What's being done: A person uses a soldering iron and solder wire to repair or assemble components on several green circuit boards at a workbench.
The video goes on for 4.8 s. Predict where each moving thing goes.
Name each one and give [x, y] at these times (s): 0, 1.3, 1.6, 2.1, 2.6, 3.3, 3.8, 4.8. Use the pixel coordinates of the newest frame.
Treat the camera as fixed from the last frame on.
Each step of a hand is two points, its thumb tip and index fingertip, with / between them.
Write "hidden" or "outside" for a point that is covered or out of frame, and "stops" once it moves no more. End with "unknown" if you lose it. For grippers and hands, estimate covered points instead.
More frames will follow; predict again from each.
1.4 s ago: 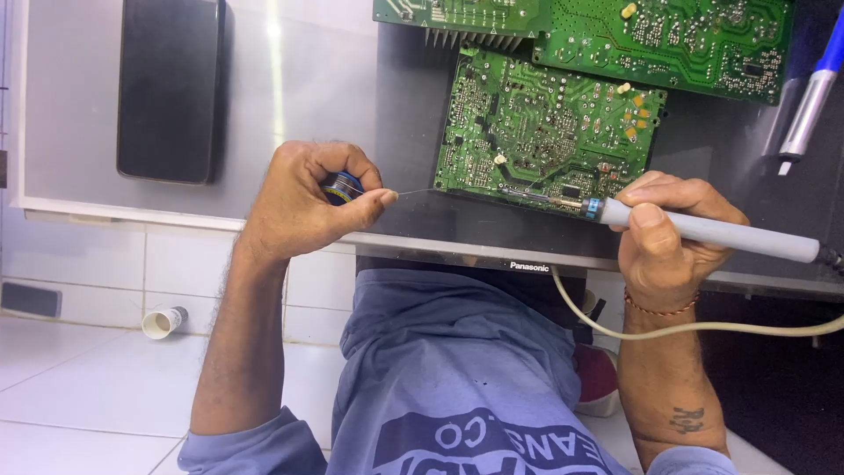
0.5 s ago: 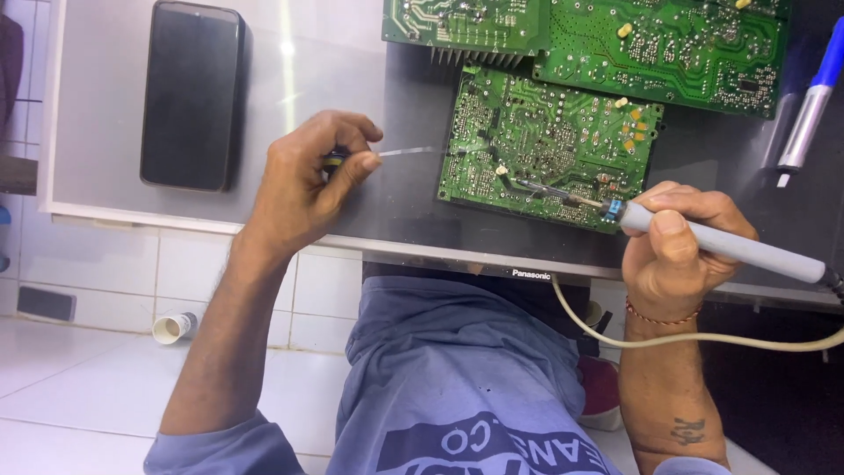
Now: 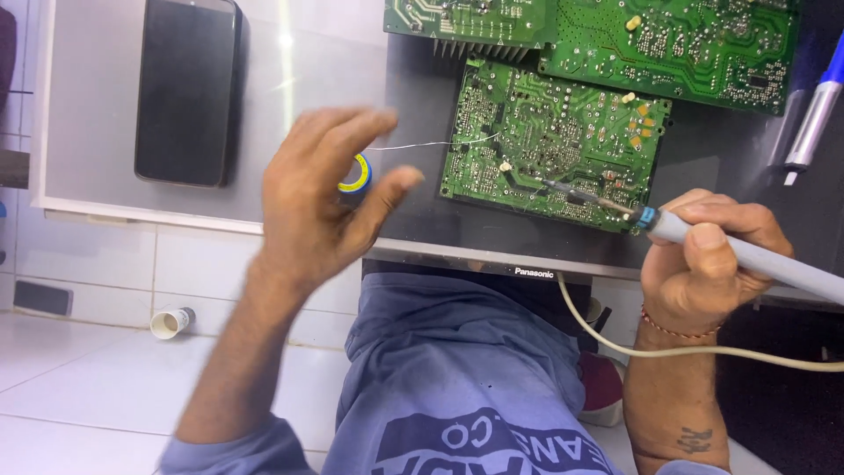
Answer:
grey soldering iron: [705, 241] [694, 242] [703, 243] [690, 234] [680, 234] [659, 276] [665, 256] [695, 261]
left hand: [414, 176]/[392, 120] [431, 141]/[429, 151] [411, 176]/[413, 123] [360, 149]/[397, 112] [431, 189]/[434, 178] [450, 217]/[441, 220] [453, 218]/[442, 223] [472, 233]/[454, 224]
right hand: [698, 229]/[693, 221] [682, 232]/[679, 219] [693, 233]/[689, 223] [681, 227]/[676, 215] [664, 223]/[667, 195] [629, 254]/[634, 247] [645, 235]/[640, 226] [681, 246]/[683, 226]

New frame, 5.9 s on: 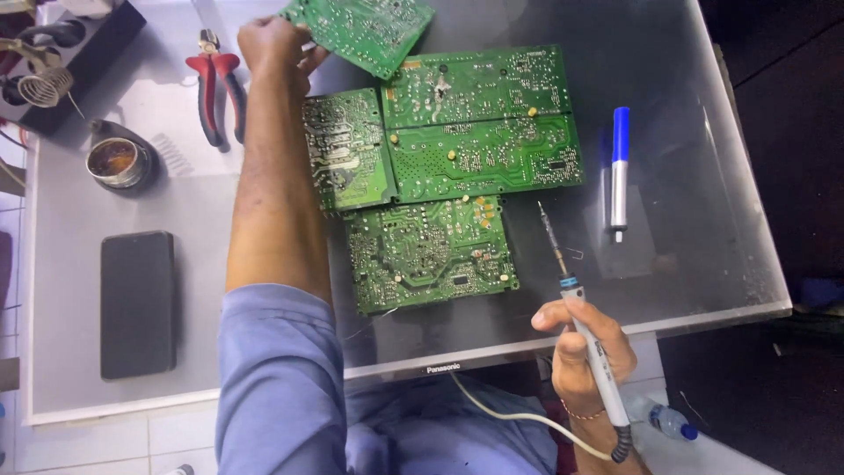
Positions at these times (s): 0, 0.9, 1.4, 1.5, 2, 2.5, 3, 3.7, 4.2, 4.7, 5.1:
grey soldering iron: [580, 314] [723, 350] [712, 346] [707, 343] [711, 350] [711, 352] [729, 365] [611, 192] [564, 163] [537, 150] [537, 159]
small square green circuit board: [363, 24] [713, 158] [702, 184] [696, 185] [687, 187] stops
green circuit board with heat sink: [340, 150] [340, 150] [340, 150] [340, 150] [340, 150] [340, 150] [340, 150] [340, 150] [340, 150] [324, 139] [329, 134]
blue and silver desoldering pump: [620, 172] [620, 172] [620, 172] [620, 172] [620, 172] [588, 213] [608, 231] [200, 220] [223, 214] [230, 233] [230, 233]
left hand: [294, 36]/[295, 22] [652, 137]/[658, 109] [648, 141]/[650, 123] [635, 144]/[639, 155] [646, 154]/[625, 141] [593, 248]/[613, 238] [579, 279]/[620, 229] [228, 258]/[204, 213] [246, 239]/[220, 193] [305, 200]/[317, 164] [302, 193]/[316, 150]
right hand: [570, 337]/[571, 303] [713, 379]/[718, 342] [703, 374]/[703, 337] [698, 376]/[699, 336] [698, 380]/[704, 341] [702, 383]/[706, 340] [723, 397]/[732, 357] [549, 211]/[586, 197] [523, 197]/[540, 179] [513, 186]/[516, 169] [512, 199]/[519, 176]

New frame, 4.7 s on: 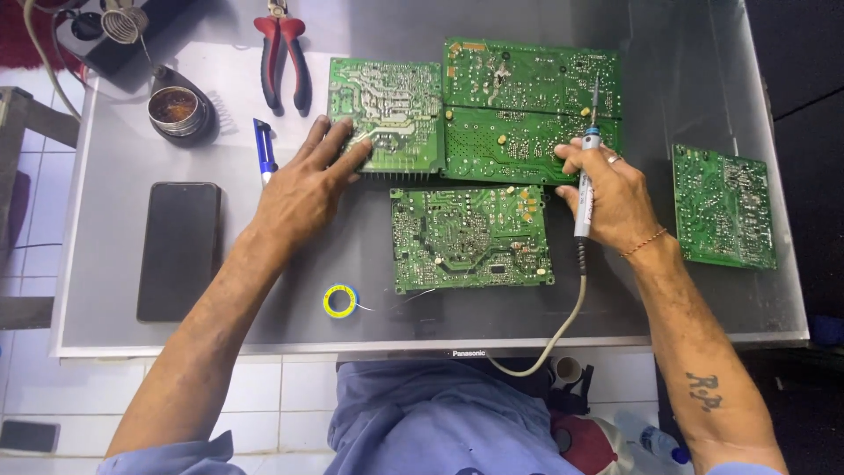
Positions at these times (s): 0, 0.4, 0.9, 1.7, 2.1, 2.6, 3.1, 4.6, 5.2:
grey soldering iron: [589, 156] [589, 164] [576, 289] [535, 271] [718, 267] [676, 287] [565, 312] [574, 296] [541, 243]
blue and yellow solder wire spool: [340, 301] [340, 301] [340, 301] [340, 301] [340, 301] [340, 301] [340, 301] [360, 307] hidden
green circuit board with orange pads: [472, 239] [472, 239] [477, 260] [417, 241] stops
small square green circuit board: [724, 207] [724, 207] [724, 207] [724, 207] [724, 207] [692, 243] [577, 253] [559, 256] [559, 256]
green circuit board with heat sink: [385, 116] [390, 112] [391, 145] stops
large green circuit board: [531, 113] [531, 119] [535, 136] stops
left hand: [357, 174]/[373, 140] [353, 167]/[373, 127] [435, 321]/[433, 245] [379, 273]/[361, 218] [348, 237]/[322, 198] [359, 244]/[336, 207] [363, 245]/[343, 213] [400, 325]/[400, 328] [398, 329]/[400, 302]
right hand: [558, 188]/[566, 172] [556, 200]/[569, 178] [527, 313]/[551, 302] [487, 292]/[507, 287] [650, 267]/[699, 265] [640, 295]/[650, 290] [525, 316]/[534, 323] [543, 305]/[554, 265] [523, 235]/[520, 233]

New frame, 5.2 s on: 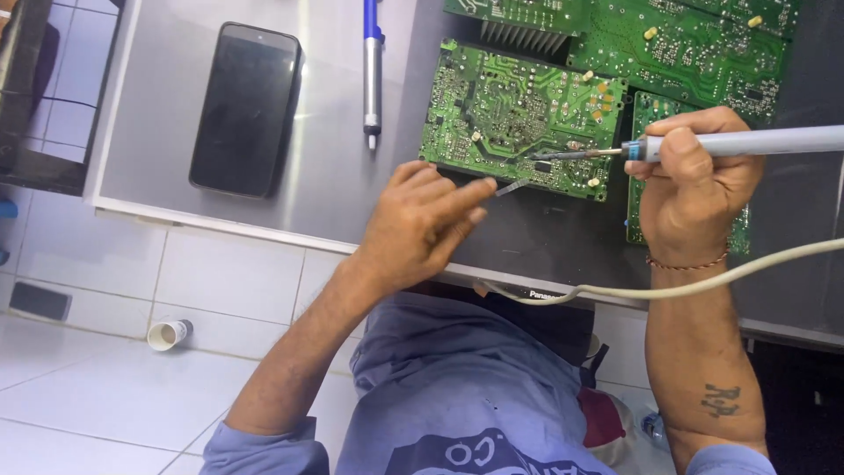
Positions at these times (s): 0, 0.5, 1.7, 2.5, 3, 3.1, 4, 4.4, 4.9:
grey soldering iron: [692, 145] [676, 161] [660, 162] [655, 165] stops
left hand: [482, 217]/[493, 186] [473, 165]/[466, 160] [483, 175]/[479, 170] [482, 174]/[477, 172] [483, 173]/[478, 171] [483, 173]/[478, 171] [486, 174]/[481, 170] stops
right hand: [677, 129]/[662, 133] [642, 147]/[634, 143] [621, 150]/[618, 149] [617, 153]/[612, 150] stops

